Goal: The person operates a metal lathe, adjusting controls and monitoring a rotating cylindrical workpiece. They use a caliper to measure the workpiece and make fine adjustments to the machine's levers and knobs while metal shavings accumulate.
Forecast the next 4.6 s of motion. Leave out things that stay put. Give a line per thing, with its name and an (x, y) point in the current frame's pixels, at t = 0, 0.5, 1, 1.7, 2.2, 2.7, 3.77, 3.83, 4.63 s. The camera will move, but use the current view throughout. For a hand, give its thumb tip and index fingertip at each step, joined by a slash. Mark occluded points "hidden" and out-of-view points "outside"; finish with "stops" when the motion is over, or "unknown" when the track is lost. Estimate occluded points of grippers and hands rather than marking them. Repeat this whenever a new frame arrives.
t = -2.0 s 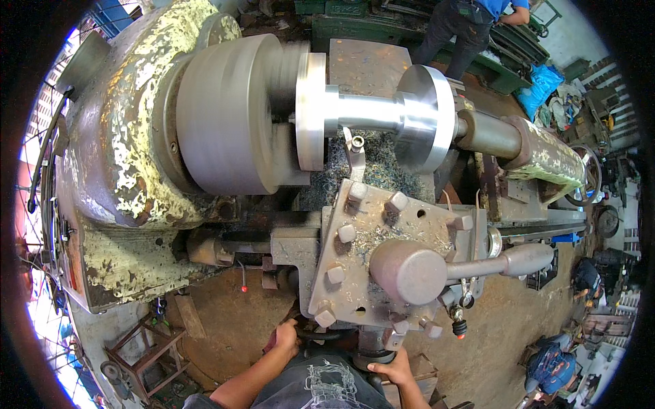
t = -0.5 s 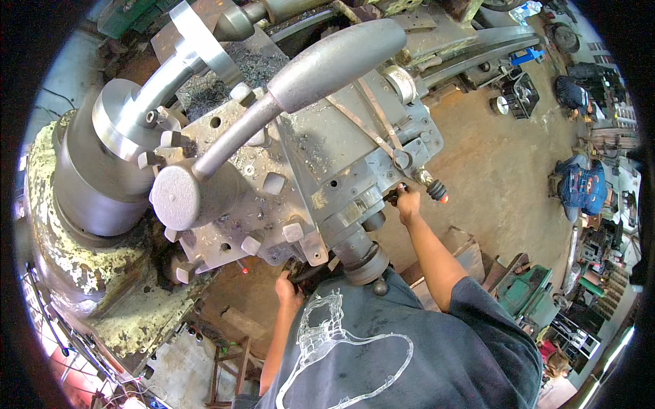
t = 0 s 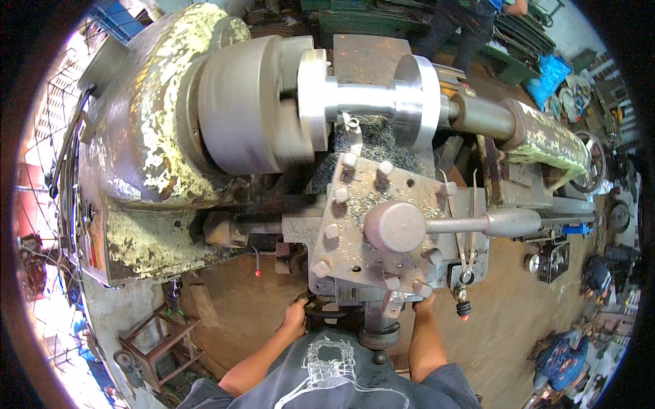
left hand: (307, 300)/(310, 301) (328, 320)/(310, 300) (326, 320)/(298, 295) (324, 319)/(310, 297) (319, 319)/(307, 294) (316, 316)/(301, 295) (327, 320)/(322, 306) (327, 320)/(322, 306) (262, 311)/(255, 303)
right hand: (424, 281)/(424, 278) (450, 289)/(449, 288) (471, 285)/(472, 286) stops

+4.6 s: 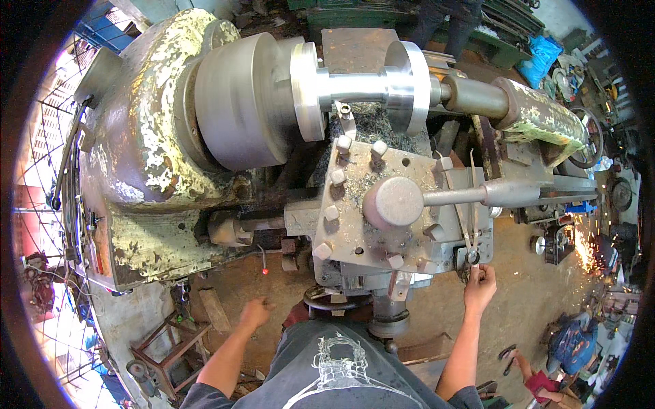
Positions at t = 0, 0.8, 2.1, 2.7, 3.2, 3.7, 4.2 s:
left hand: (272, 309)/(264, 302) (341, 311)/(327, 295) (330, 308)/(312, 294) (328, 306)/(311, 293) (338, 306)/(312, 291) (331, 305)/(319, 297) (335, 302)/(308, 289)

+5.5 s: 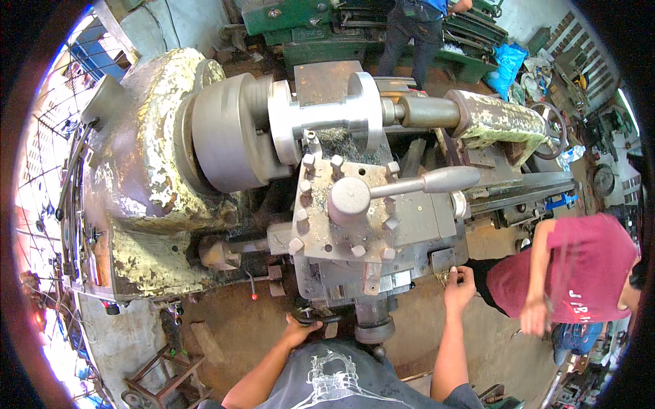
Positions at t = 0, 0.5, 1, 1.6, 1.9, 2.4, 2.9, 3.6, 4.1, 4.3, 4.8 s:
black feed lever with red tip: (452, 280) (454, 283) (454, 282) (455, 282) (455, 282) (455, 283) (453, 293) stops
left hand: (321, 325)/(304, 313) (318, 326)/(307, 317) (319, 326)/(298, 315) (326, 327)/(311, 314) (323, 328)/(313, 315) (321, 326)/(310, 312) (316, 325)/(302, 313) (308, 316)/(308, 319) (306, 312)/(305, 315) stops
right hand: (453, 270)/(457, 271) (457, 269)/(459, 271) (456, 270)/(458, 272) (457, 269)/(457, 273) (456, 271)/(457, 273) (458, 269)/(457, 273) (461, 279)/(457, 279) (406, 285)/(403, 281) (417, 285)/(411, 282) (418, 284)/(412, 283) (422, 283)/(415, 284)

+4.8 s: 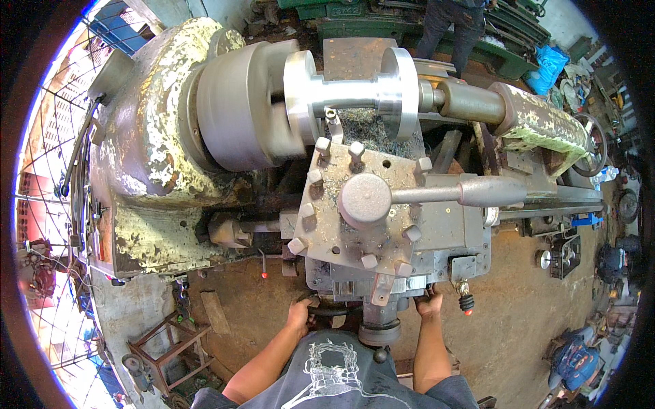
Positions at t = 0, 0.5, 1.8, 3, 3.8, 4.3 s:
right hand: (437, 282)/(431, 283) (474, 290)/(470, 286) (480, 279)/(477, 282) (479, 279)/(476, 281) (478, 279)/(476, 281) (415, 320)/(432, 306)

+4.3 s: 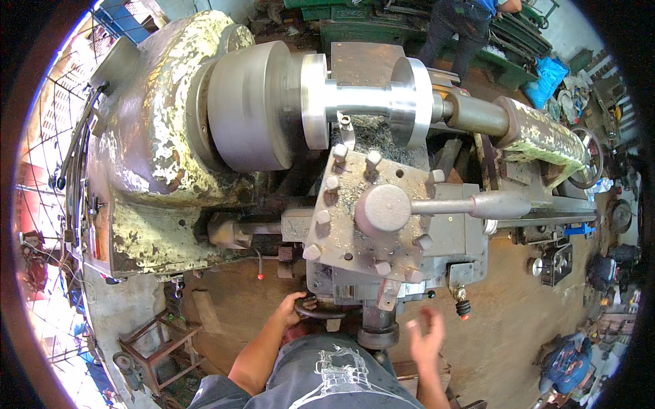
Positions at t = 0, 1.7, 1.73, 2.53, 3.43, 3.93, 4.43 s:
left hand: (303, 294)/(310, 296) (305, 301)/(313, 298) (305, 301)/(312, 298) (313, 304)/(316, 307) (308, 311)/(310, 312) (305, 307)/(309, 310) (311, 311)/(306, 311)
right hand: (412, 324)/(429, 310) (376, 347)/(393, 316) (376, 347)/(393, 316) (377, 343)/(397, 313) (369, 345)/(395, 326) (371, 347)/(391, 331) (370, 348)/(390, 329)

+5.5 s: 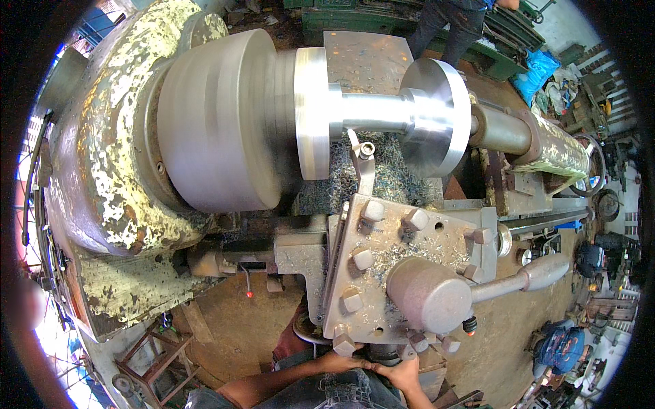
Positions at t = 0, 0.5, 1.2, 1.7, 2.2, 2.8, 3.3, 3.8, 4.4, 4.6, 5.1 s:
dark carriage handwheel: (310, 331) (310, 331) (310, 331) (310, 331) (310, 331) (310, 331) (317, 332) (312, 331) (326, 329) stops
left hand: (367, 365)/(368, 345) (369, 364)/(370, 345) (369, 365)/(363, 348) (370, 365)/(363, 346) (373, 366)/(365, 346) (374, 362)/(368, 345) (302, 334)/(297, 341) (301, 321)/(300, 326) (314, 324)/(304, 317) (313, 322)/(301, 317) (308, 323)/(297, 316)
right hand: (372, 367)/(397, 341) (375, 365)/(397, 341) (373, 366)/(395, 340) (377, 365)/(396, 339) (375, 366)/(396, 340) (384, 360)/(399, 336) (425, 291)/(424, 295) (419, 290)/(420, 291) (416, 301)/(418, 300) (424, 298)/(422, 298) (473, 326)/(475, 321)

